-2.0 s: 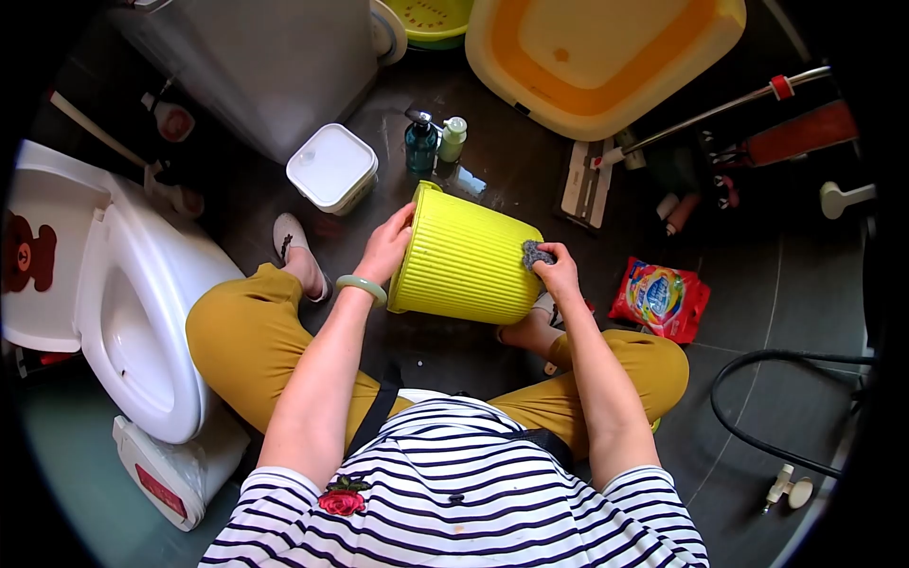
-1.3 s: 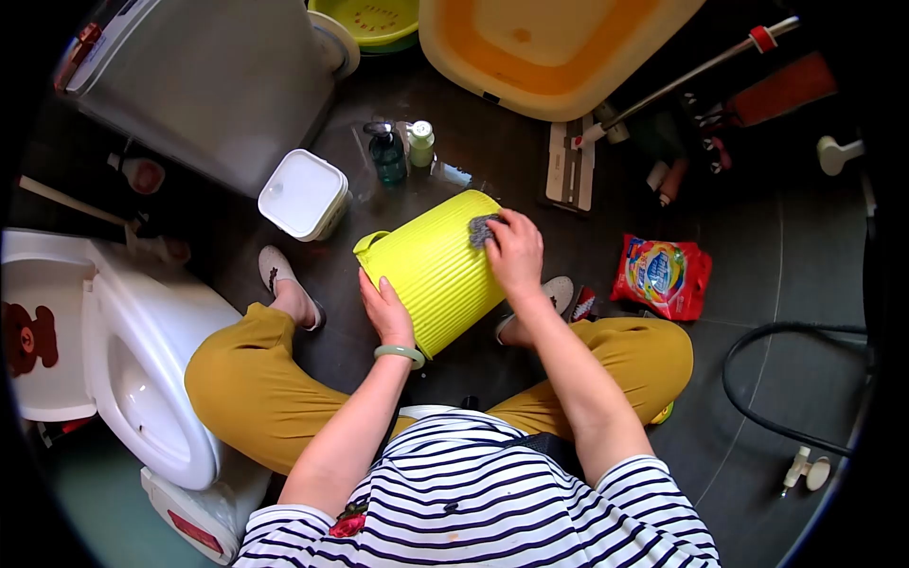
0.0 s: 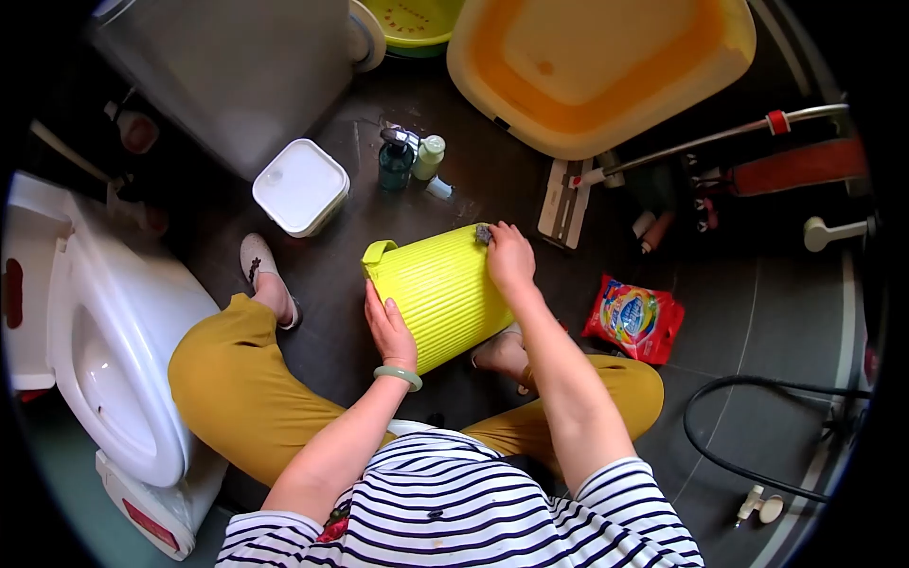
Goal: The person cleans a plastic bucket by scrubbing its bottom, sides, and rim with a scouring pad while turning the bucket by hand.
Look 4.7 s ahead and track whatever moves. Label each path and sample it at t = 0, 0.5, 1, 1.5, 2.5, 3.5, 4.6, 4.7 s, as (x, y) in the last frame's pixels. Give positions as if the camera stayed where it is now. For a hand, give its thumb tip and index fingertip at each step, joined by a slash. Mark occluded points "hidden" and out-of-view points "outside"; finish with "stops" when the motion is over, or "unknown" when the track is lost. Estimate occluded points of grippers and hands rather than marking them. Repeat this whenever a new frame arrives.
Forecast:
gray scouring pad: (484, 234) (490, 241) (493, 261) (543, 266) (535, 275) (527, 260) (501, 240) (499, 238)
left hand: (375, 278)/(353, 259) (375, 274)/(355, 256) (380, 267)/(353, 250) (378, 267)/(353, 250) (376, 259)/(352, 244) (384, 277)/(354, 261) stops
right hand: (481, 213)/(480, 206) (488, 230)/(488, 212) (491, 246)/(495, 229) (530, 250)/(537, 246) (523, 255)/(530, 252) (514, 243)/(520, 236) (496, 224)/(497, 216) (493, 220)/(494, 212)

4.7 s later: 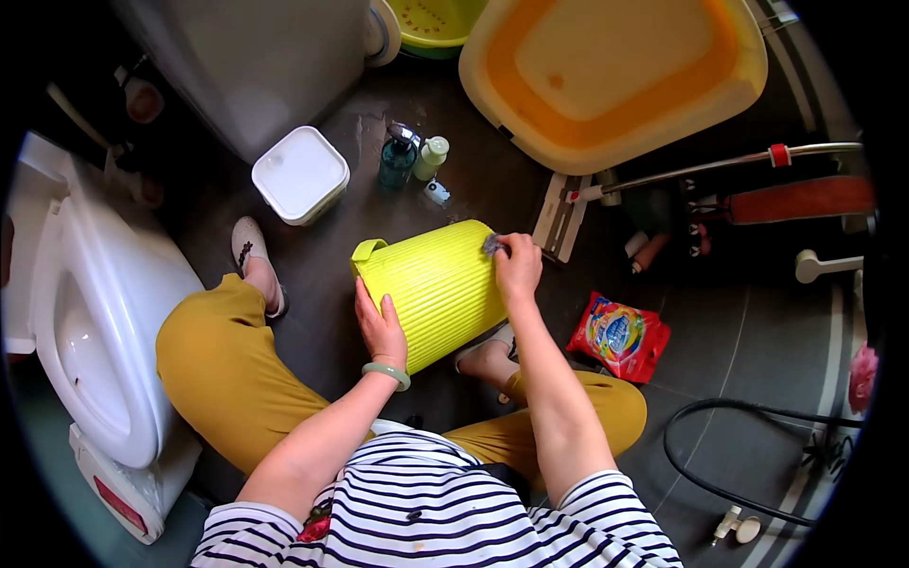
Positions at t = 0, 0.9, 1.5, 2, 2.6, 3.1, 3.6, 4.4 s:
gray scouring pad: (491, 246) (474, 254) (459, 261) (419, 315) (470, 280) (500, 272) (461, 289) (497, 250)
left hand: (374, 274)/(346, 254) (375, 271)/(349, 251) (376, 271)/(350, 251) (373, 274)/(349, 253) (373, 269)/(348, 249) (369, 259)/(347, 240) (368, 253)/(347, 236) (385, 265)/(351, 243)
right hand: (488, 227)/(489, 219) (472, 235)/(471, 228) (461, 240)/(460, 232) (419, 298)/(418, 286) (473, 263)/(473, 252) (493, 256)/(495, 246) (460, 274)/(461, 264) (498, 233)/(499, 224)

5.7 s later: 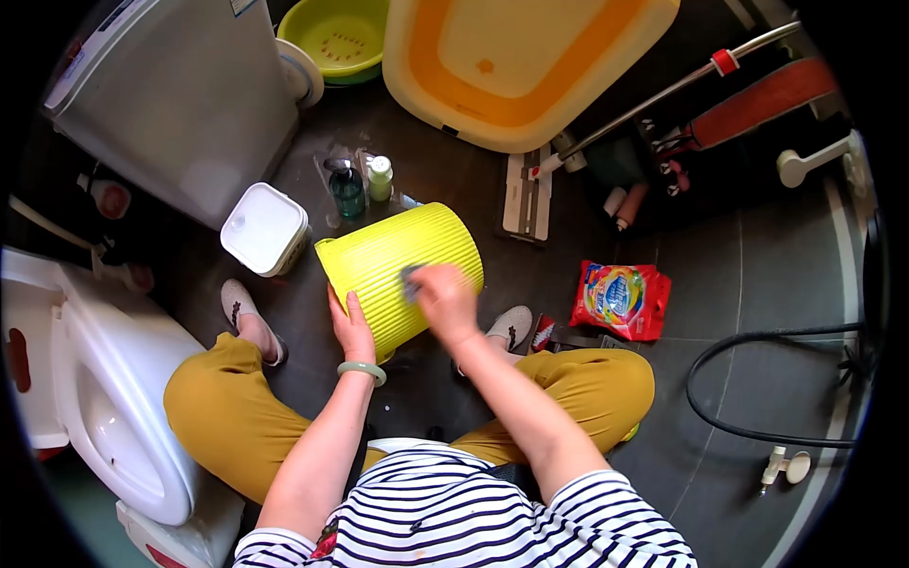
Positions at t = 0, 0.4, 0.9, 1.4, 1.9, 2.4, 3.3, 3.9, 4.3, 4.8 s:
gray scouring pad: (411, 281) (405, 275) (455, 235) (438, 241) (461, 227) (436, 244) (433, 243) (450, 232) (430, 256) (418, 264)
right hand: (419, 260)/(414, 250) (407, 258)/(401, 250) (452, 220)/(449, 212) (438, 227)/(433, 217) (458, 211)/(454, 205) (433, 225)/(429, 218) (429, 225)/(424, 219) (442, 223)/(437, 213) (433, 236)/(429, 229) (420, 245)/(414, 239)

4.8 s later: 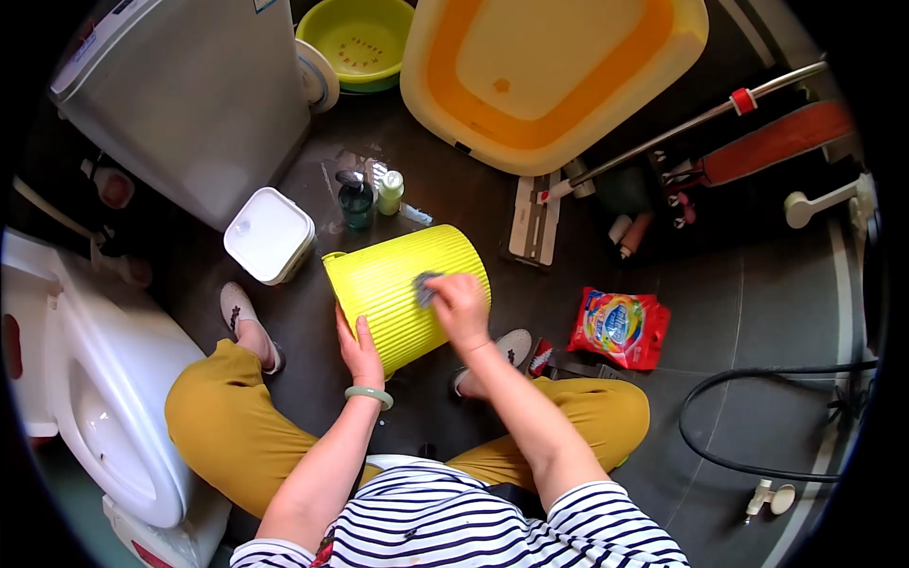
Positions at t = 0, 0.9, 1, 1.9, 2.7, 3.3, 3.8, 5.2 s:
yellow-green ribbed plastic bucket: (408, 295) (403, 295) (404, 297) (409, 293) (405, 337) (403, 329) (391, 307) (394, 298)
gray scouring pad: (425, 288) (456, 255) (470, 251) (469, 235) (466, 275) (468, 290) (460, 284) (417, 282)
left hand: (346, 295)/(327, 281) (353, 301)/(332, 287) (353, 302)/(332, 287) (354, 298)/(330, 284) (334, 290)/(328, 280) (333, 286)/(319, 269) (317, 271)/(309, 261) (319, 269)/(308, 259)
right hand: (428, 270)/(423, 263) (453, 242)/(449, 234) (469, 234)/(467, 225) (464, 217)/(462, 210) (456, 258)/(459, 251) (462, 274)/(458, 266) (457, 269)/(456, 259) (415, 271)/(411, 262)

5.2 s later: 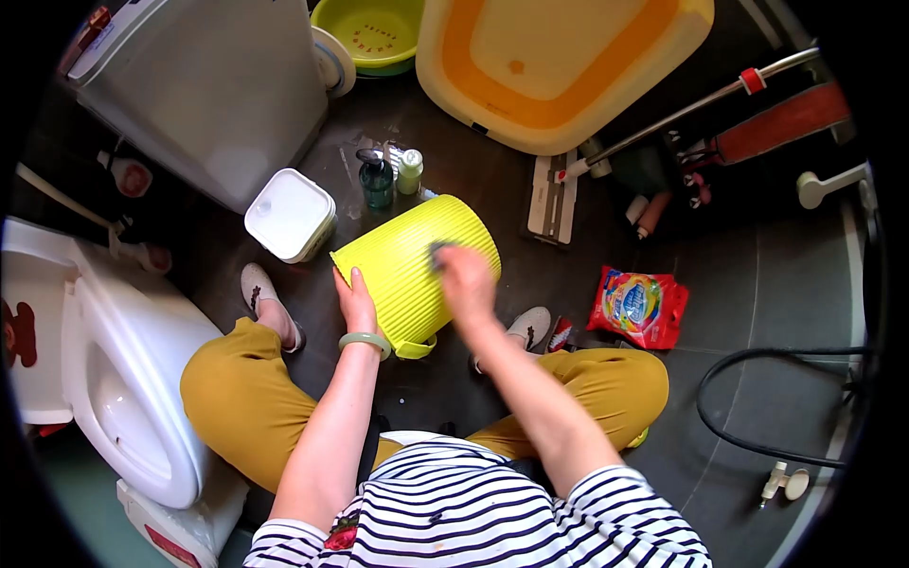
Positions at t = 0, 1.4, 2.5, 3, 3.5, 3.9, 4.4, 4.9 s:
gray scouring pad: (439, 256) (461, 237) (452, 228) (463, 212) (488, 210) (475, 225) (485, 215) (444, 238)
right hand: (437, 244)/(433, 235) (454, 225)/(455, 213) (452, 210)/(447, 201) (461, 196)/(455, 187) (485, 193)/(480, 183) (471, 212)/(467, 201) (480, 199)/(475, 193) (448, 216)/(441, 209)

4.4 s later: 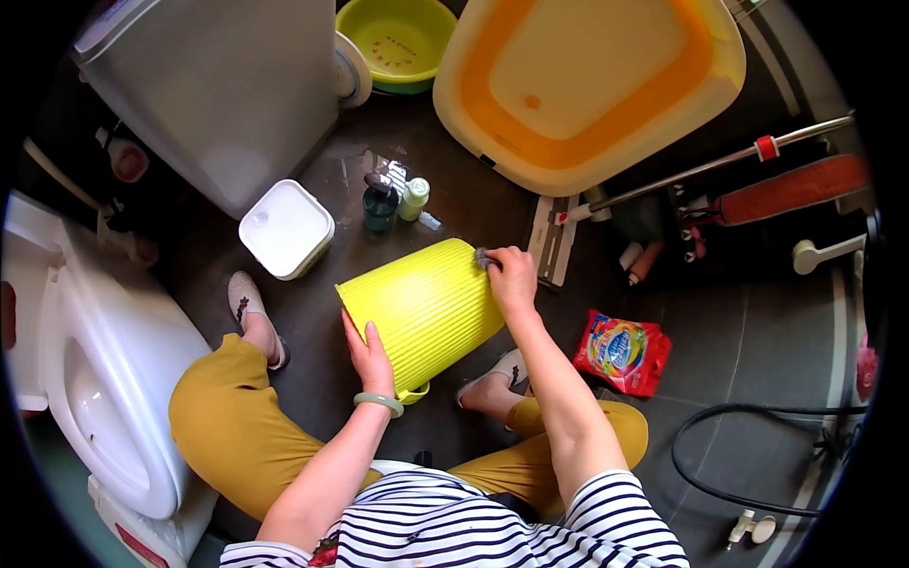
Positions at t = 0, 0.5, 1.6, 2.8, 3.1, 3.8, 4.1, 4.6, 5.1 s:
gray scouring pad: (484, 258) (442, 278) (494, 250) (442, 271) (424, 278) (487, 254) (513, 249) (393, 300) (410, 275)
right hand: (481, 241)/(477, 235) (448, 256)/(442, 249) (493, 234)/(491, 224) (444, 252)/(437, 244) (424, 260)/(418, 253) (483, 235)/(480, 229) (506, 236)/(505, 226) (397, 279)/(388, 272) (413, 252)/(403, 244)

